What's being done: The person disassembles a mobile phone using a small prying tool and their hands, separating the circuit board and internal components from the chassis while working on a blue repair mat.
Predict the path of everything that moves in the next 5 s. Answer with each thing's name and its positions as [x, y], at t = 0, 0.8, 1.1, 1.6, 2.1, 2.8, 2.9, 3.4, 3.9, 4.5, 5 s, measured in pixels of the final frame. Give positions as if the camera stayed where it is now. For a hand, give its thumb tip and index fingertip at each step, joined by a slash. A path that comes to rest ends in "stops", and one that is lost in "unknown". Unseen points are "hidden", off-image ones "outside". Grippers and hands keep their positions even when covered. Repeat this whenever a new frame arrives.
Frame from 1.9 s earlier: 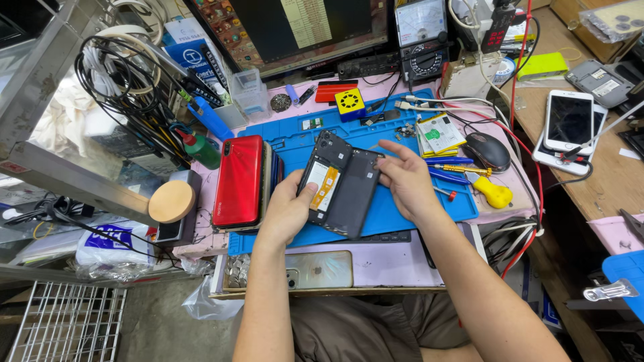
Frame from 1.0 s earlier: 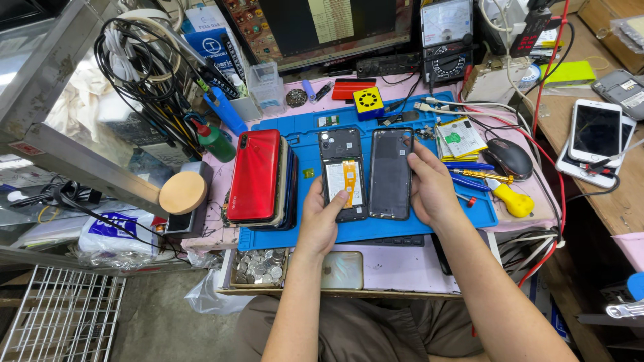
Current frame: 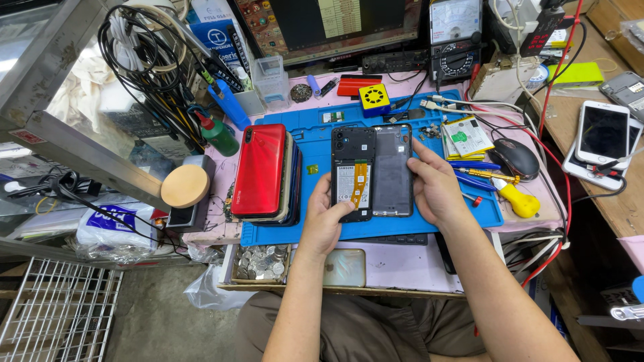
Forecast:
opened black phone with exposed battery and orange ribbon cable: [353, 174] [350, 173] [350, 174] [351, 174] [351, 175] [341, 172] [341, 172] [343, 176] [334, 176] [343, 164] [358, 164]
black phone back cover: [392, 170] [391, 170] [391, 170] [390, 171] [391, 171] [390, 168] [390, 170] [388, 188] [383, 195] [377, 208] [380, 207]
left hand: [351, 204]/[347, 173] [346, 206]/[345, 171] [346, 205]/[345, 172] [339, 213]/[345, 171] [339, 212]/[345, 171] [337, 203]/[336, 169] [335, 197]/[335, 169] [336, 191]/[338, 171] [327, 190]/[327, 167] [333, 176]/[333, 158] [349, 172]/[350, 157]
right hand: [410, 160]/[403, 136] [413, 169]/[407, 138] [412, 170]/[405, 139] [410, 171]/[403, 140] [410, 171]/[402, 141] [409, 164]/[410, 139] [411, 168]/[408, 142] [399, 180]/[389, 157] [391, 180]/[380, 162] [381, 178]/[371, 164] [382, 158]/[371, 154]

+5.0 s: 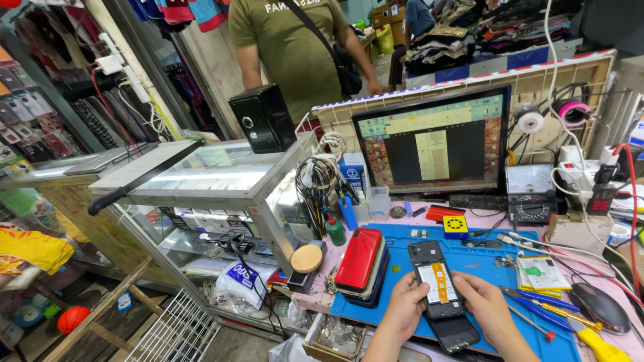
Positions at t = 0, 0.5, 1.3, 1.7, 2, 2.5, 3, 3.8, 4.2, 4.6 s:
opened black phone with exposed battery and orange ribbon cable: [436, 280] [462, 273] [468, 275] [467, 280] [469, 290] [467, 296] [462, 296] [458, 302] [458, 300] [452, 286]
black phone back cover: [451, 322] [443, 320] [362, 263] stops
left hand: [426, 282]/[429, 271] [427, 303]/[406, 281] [350, 250]/[348, 244] [350, 246]/[347, 239] [446, 265]/[450, 240] [451, 282]/[471, 253] [456, 268]/[462, 256] [454, 275]/[462, 266] [453, 264]/[466, 257] [440, 287]/[433, 263]
right hand: [458, 281]/[450, 276] [478, 285]/[477, 276] [483, 288]/[484, 278] [483, 292]/[483, 281] [483, 295]/[483, 284] [478, 299]/[479, 289] [471, 298]/[472, 290] stops

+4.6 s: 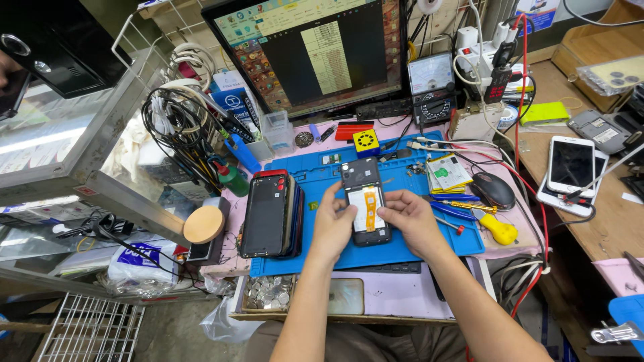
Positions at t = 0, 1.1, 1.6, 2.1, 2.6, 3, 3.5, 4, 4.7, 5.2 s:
opened black phone with exposed battery and orange ribbon cable: [366, 201] [362, 233] [362, 228] [363, 228] [364, 232] [363, 233] [363, 234] stops
small screwdriver with red cap: [446, 222] [425, 200] [416, 197] [409, 194] [409, 193] [382, 197] [373, 201] hidden hidden hidden
left hand: [355, 207]/[345, 182] [375, 253]/[360, 215] [374, 250]/[358, 214] [374, 253]/[357, 208] [372, 254]/[358, 214] [373, 256]/[358, 220] [372, 257]/[358, 221] [372, 260]/[359, 224] [375, 208]/[374, 206] [350, 233]/[354, 230]
right hand: [382, 210]/[381, 199] [435, 197]/[436, 193] [424, 188]/[424, 177] [412, 195]/[413, 171] [410, 187]/[415, 165] [388, 188]/[383, 177] [374, 196]/[372, 183] [363, 201]/[363, 188] [363, 202]/[361, 181] [364, 201]/[362, 188]

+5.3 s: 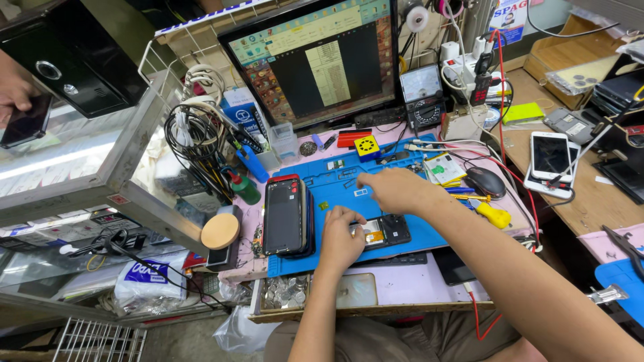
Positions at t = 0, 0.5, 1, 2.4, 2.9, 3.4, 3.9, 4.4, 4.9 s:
small screwdriver with red cap: hidden hidden [412, 202] [421, 219] [425, 224] [428, 229] [432, 235] stops
left hand: [358, 229]/[361, 224] [378, 222]/[378, 213] [356, 197]/[349, 202] [370, 208]/[380, 211] [360, 206]/[373, 208] stops
right hand: [380, 201]/[363, 187] [384, 209]/[372, 195] [415, 187]/[424, 168] [402, 205]/[400, 192] [406, 249]/[391, 196] [408, 252]/[389, 206] [410, 249]/[397, 205] stops

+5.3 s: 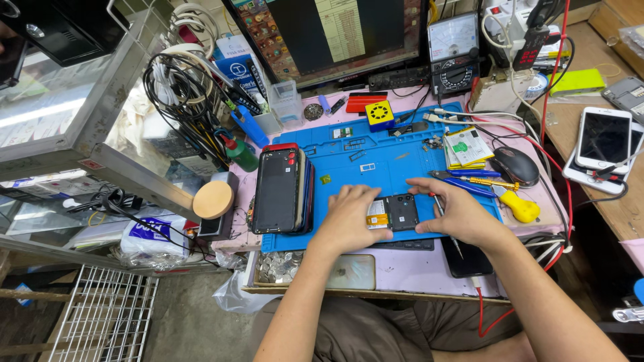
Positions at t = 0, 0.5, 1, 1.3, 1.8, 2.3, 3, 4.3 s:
opened black phone with exposed battery and orange ribbon cable: [381, 214] [381, 214] [380, 210] [363, 187] [377, 228] [378, 232] [381, 234] [383, 235]
small screwdriver with red cap: [447, 223] [449, 222] [459, 216] [458, 212] [454, 211] hidden hidden hidden
left hand: [388, 238]/[377, 191] [390, 245]/[381, 198] [390, 235]/[377, 193] [384, 209]/[355, 181] [381, 224]/[372, 193] [387, 229]/[385, 189] [387, 228]/[385, 187] [390, 233]/[381, 191]
right hand: [417, 234]/[408, 182] [420, 231]/[413, 180] [426, 204]/[420, 183] [427, 201]/[421, 185] [424, 208]/[421, 191] [391, 214]/[388, 181] [388, 212]/[387, 193] [386, 213]/[387, 198]

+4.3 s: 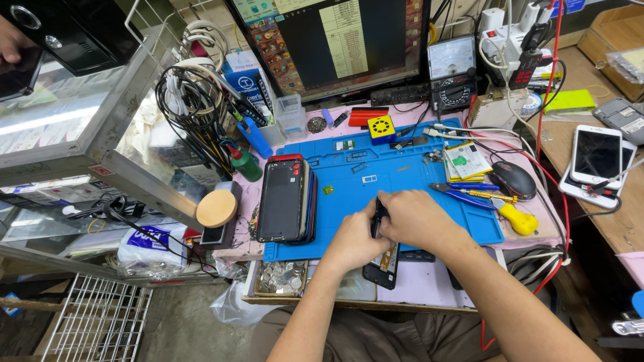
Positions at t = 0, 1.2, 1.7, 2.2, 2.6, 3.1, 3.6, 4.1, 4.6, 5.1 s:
opened black phone with exposed battery and orange ribbon cable: [383, 244] [384, 226] [384, 223] [388, 221] [386, 223] stops
left hand: [391, 241]/[382, 201] [393, 254]/[374, 204] [388, 253]/[373, 207] [390, 245]/[375, 211] [390, 249]/[375, 212] stops
right hand: [387, 222]/[387, 207] [404, 233]/[415, 214] [400, 234]/[410, 212] [400, 225]/[407, 215] [403, 228]/[407, 221] stops

